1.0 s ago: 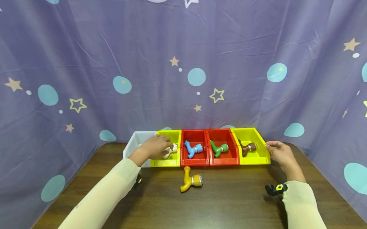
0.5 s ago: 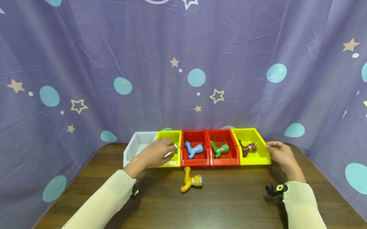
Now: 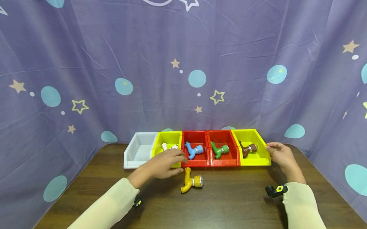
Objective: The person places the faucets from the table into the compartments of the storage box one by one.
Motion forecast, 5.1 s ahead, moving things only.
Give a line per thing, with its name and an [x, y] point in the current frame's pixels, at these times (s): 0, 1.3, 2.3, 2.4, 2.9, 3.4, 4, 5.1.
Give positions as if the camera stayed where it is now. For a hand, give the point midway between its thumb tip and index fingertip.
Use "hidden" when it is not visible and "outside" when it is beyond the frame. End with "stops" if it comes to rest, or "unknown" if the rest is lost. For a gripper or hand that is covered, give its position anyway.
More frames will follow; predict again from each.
yellow faucet: [191, 181] [192, 182] [201, 188] [199, 187] [190, 174] [176, 157] [156, 142] [144, 145]
left hand: [181, 167] [185, 193] [192, 200] [192, 199] [182, 185] [168, 168] [150, 153] [140, 154]

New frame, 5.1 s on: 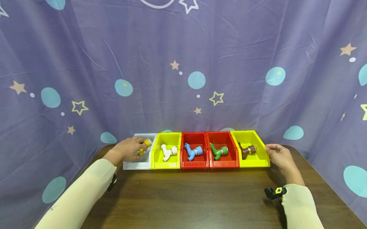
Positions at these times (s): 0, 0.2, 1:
yellow faucet: [144, 146] [144, 148] [143, 155]

